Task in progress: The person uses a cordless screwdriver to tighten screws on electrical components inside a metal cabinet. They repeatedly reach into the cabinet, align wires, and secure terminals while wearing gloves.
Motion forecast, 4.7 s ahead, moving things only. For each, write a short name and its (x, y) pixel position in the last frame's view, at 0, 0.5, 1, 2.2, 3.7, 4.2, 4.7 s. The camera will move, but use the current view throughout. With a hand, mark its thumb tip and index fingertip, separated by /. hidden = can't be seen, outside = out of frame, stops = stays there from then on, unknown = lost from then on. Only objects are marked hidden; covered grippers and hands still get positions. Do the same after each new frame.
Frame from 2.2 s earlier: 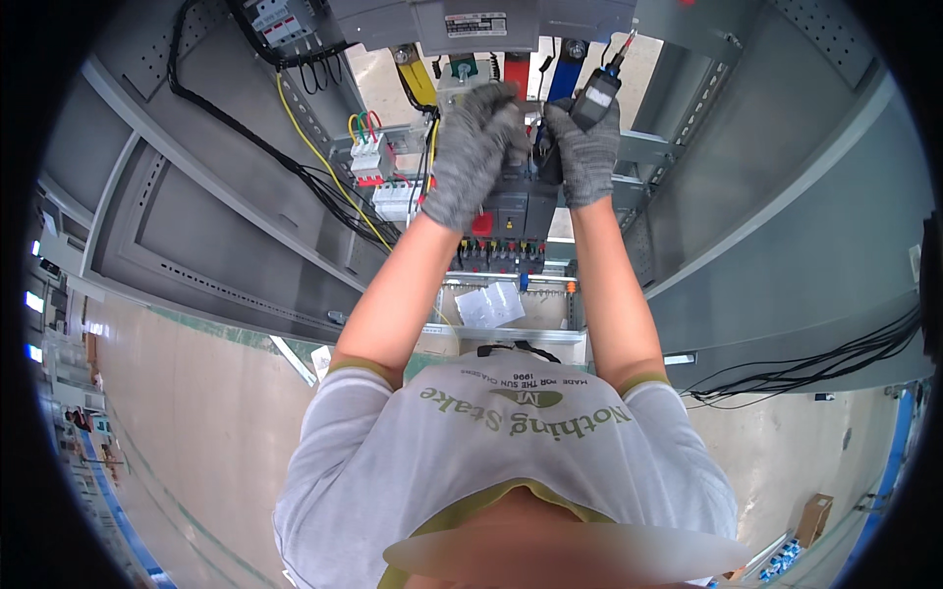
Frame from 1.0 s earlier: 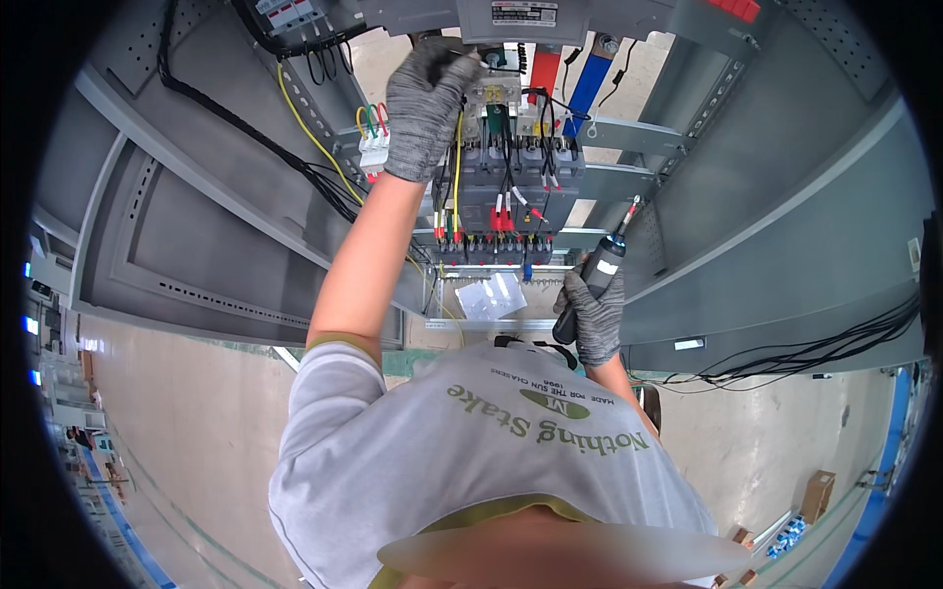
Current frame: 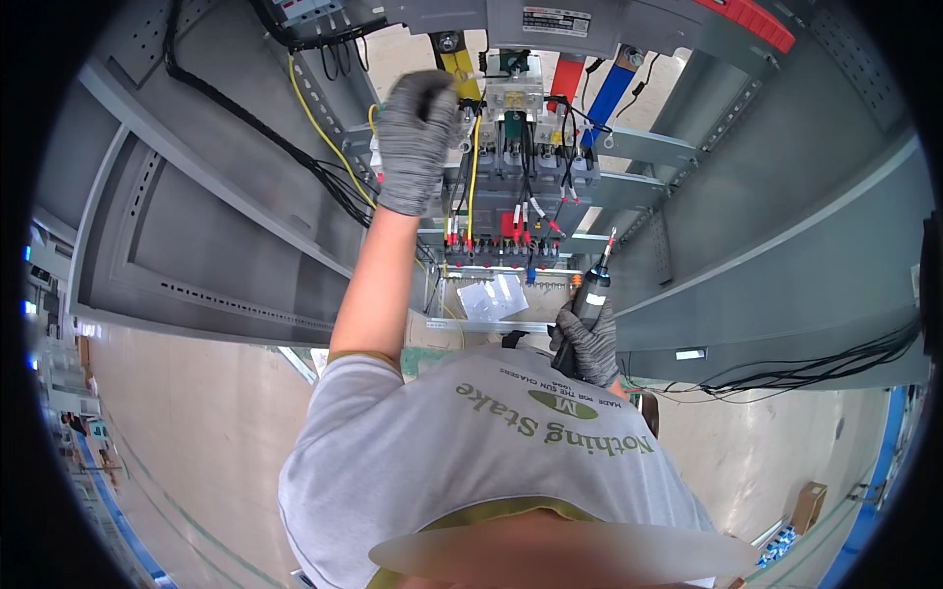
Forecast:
black wire with large silver ring lug: (461, 81) (460, 86) (396, 42) (409, 85) stops
left hand: (453, 94)/(448, 83) (450, 92)/(435, 85) (396, 42)/(387, 39) (496, 64)/(485, 61) (478, 82)/(467, 67) (421, 58)/(432, 37) (417, 116)/(420, 85)

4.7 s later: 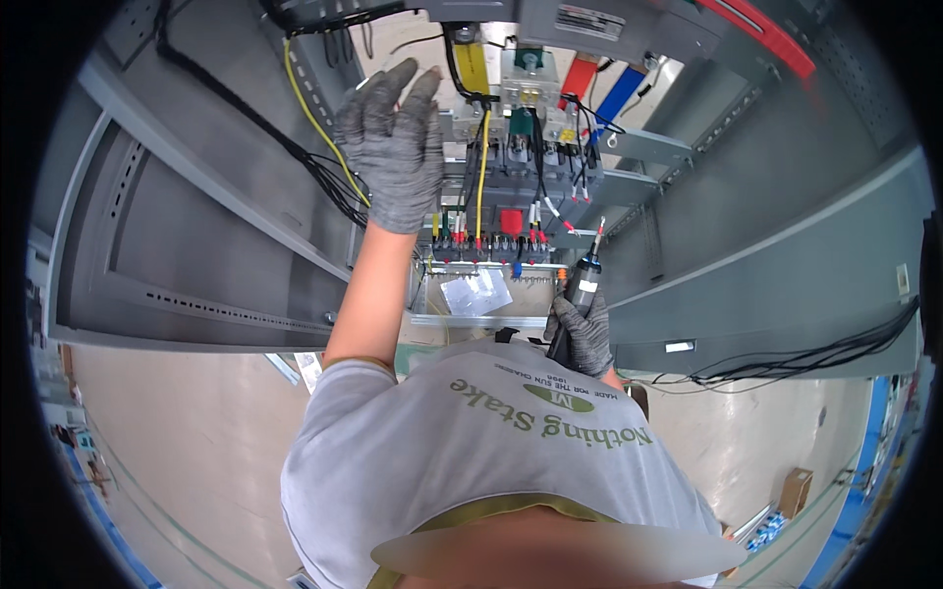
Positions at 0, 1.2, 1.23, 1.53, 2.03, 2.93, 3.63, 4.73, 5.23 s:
black cordless screwdriver: (579, 294) (580, 322) (576, 322) (573, 318) (569, 294) (566, 241) stops
left hand: (429, 107)/(438, 75) (535, 204)/(536, 191) (538, 213)/(539, 201) (583, 208)/(577, 199) (527, 186)/(533, 162) (535, 131)/(557, 143) (545, 135)/(555, 142) (548, 135)/(549, 137) (541, 136)/(552, 139)
right hand: (558, 303)/(568, 285) (564, 334)/(564, 308) (562, 334)/(562, 308) (559, 335)/(562, 315) (562, 312)/(558, 278) (564, 257)/(555, 231) (554, 258)/(548, 233) (558, 268)/(553, 226) (549, 261)/(547, 231)

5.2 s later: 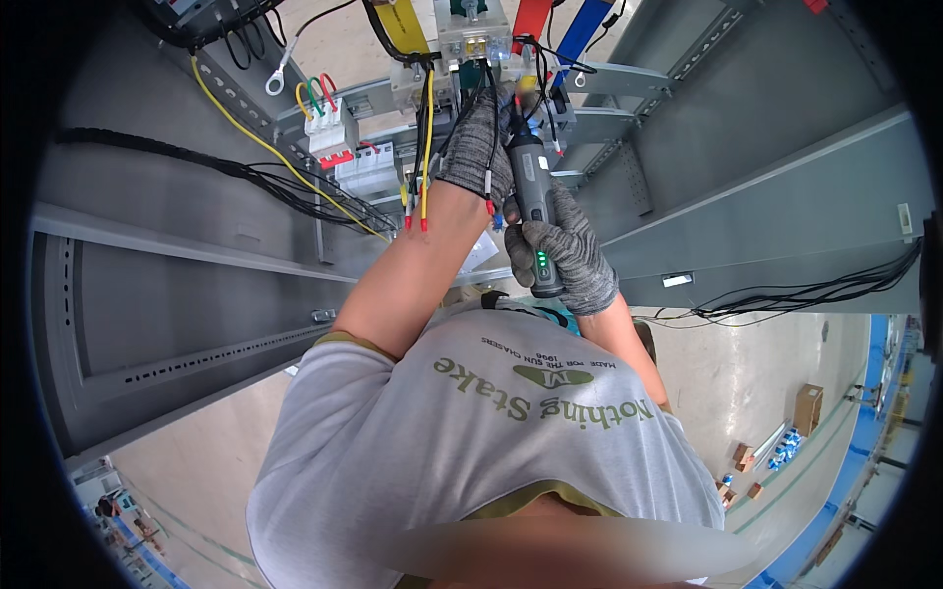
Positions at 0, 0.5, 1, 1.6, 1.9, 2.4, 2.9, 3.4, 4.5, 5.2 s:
black cordless screwdriver: (536, 203) (546, 237) (581, 274) (587, 276) (587, 277) (602, 279) (596, 287) (588, 283) (573, 284) (579, 276)
pair of black wires with red terminals: (548, 106) (548, 106) (548, 106) (548, 106) (548, 106) (548, 106) (550, 124) (563, 112) (534, 132) (563, 125)
small silver screw: hidden hidden (594, 177) (588, 190) (591, 193) (618, 177) (603, 187) (588, 166) (563, 172) (592, 162)
left hand: (496, 86)/(509, 87) (529, 121)/(537, 127) (589, 182)/(592, 179) (579, 189)/(578, 191) (589, 197)/(585, 194) (554, 174)/(547, 152) (563, 143)/(569, 142) (576, 141)/(578, 138) (544, 161)/(544, 133) (589, 153)/(582, 141)
right hand: (528, 230)/(521, 194) (533, 262)/(536, 215) (569, 267)/(593, 219) (581, 225)/(591, 177) (581, 226)/(588, 181) (607, 217)/(612, 175) (598, 230)/(600, 184) (585, 214)/(582, 168) (564, 216)/(559, 175) (583, 203)/(586, 160)

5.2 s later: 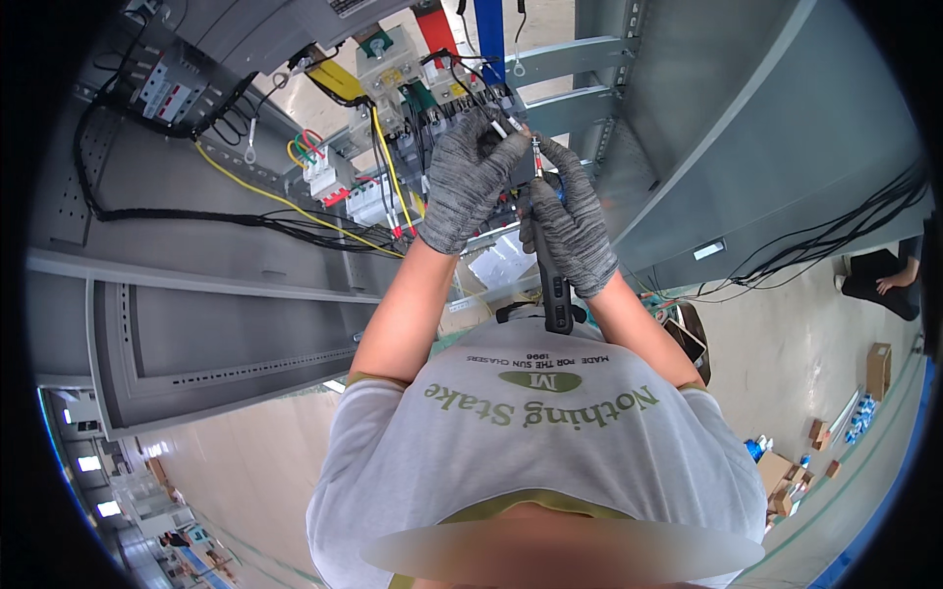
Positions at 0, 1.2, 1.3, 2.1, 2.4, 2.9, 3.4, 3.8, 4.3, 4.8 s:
black cordless screwdriver: (551, 256) (539, 270) (537, 274) (545, 263) (543, 255) (550, 254) (552, 260) stops
pair of black wires with red terminals: (494, 118) (467, 128) (465, 130) (479, 126) (474, 122) stops
small silver screw: (535, 143) (502, 160) (497, 162) (493, 155) (489, 151) (487, 152) (483, 160) (486, 158) (489, 153) (493, 151)
left hand: (524, 136)/(520, 126) (457, 140)/(451, 131) (462, 141)/(456, 132) (474, 147)/(472, 133) (471, 146)/(470, 134) (470, 144)/(468, 131) (467, 149)/(460, 134) (472, 147)/(468, 132) (466, 143)/(460, 128) (473, 141)/(472, 126)
right hand: (534, 184)/(533, 143) (511, 195)/(502, 161) (508, 197)/(497, 161) (508, 184)/(495, 160) (503, 179)/(489, 159) (504, 180)/(490, 160) (501, 189)/(483, 167) (504, 188)/(484, 154) (508, 183)/(489, 154) (510, 181)/(491, 155)

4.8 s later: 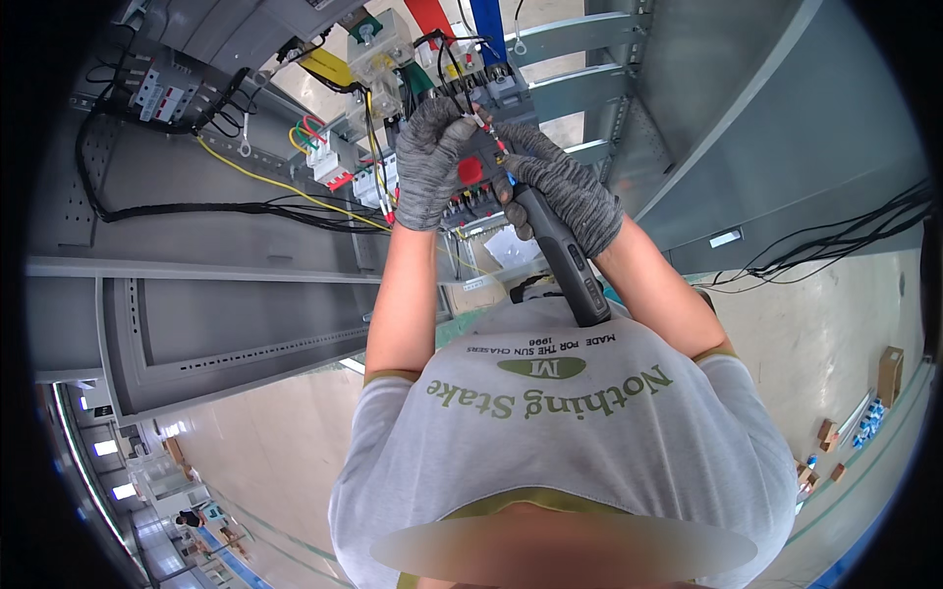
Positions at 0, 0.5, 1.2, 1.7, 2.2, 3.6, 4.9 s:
black cordless screwdriver: (557, 246) (566, 239) (572, 244) (575, 244) (574, 239) (575, 235) (560, 237)
pair of black wires with red terminals: (470, 107) (469, 105) (469, 104) (469, 105) (469, 102) (473, 111) (490, 98)
right hand: (509, 164)/(491, 137) (508, 156)/(488, 132) (512, 155)/(488, 120) (512, 155)/(484, 126) (518, 147)/(494, 121) (502, 159)/(480, 129) (505, 157)/(485, 133)

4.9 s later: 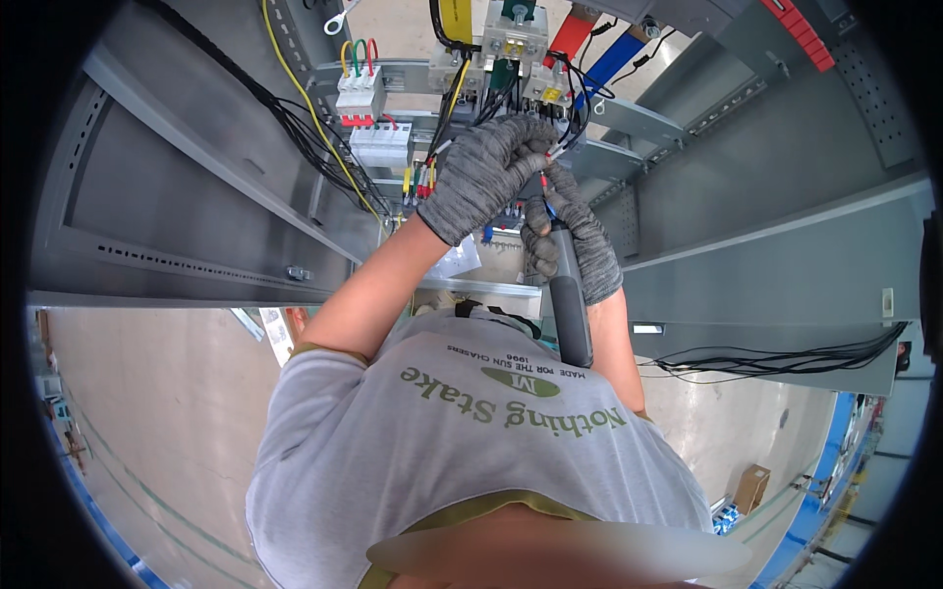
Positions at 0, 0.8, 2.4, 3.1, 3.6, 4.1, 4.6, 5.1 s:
black cordless screwdriver: (566, 283) (562, 286) (568, 297) (566, 304) (562, 303) (568, 307) (599, 262) (560, 216)
pair of black wires with red terminals: (567, 137) (563, 138) (563, 137) (550, 141) (551, 140) (546, 138) (537, 130) (537, 130)
left hand: (542, 161)/(547, 135) (538, 153)/(541, 137) (550, 172)/(552, 162) (529, 176)/(535, 165) (525, 169)/(543, 158) (511, 171)/(533, 159) (513, 140)/(518, 131) (535, 105)/(541, 84)
right hand: (558, 194)/(541, 161) (556, 198)/(539, 163) (572, 209)/(545, 192) (574, 296)/(557, 278) (574, 291)/(553, 275) (577, 297)/(557, 286) (605, 269)/(587, 249) (568, 223)/(550, 210)

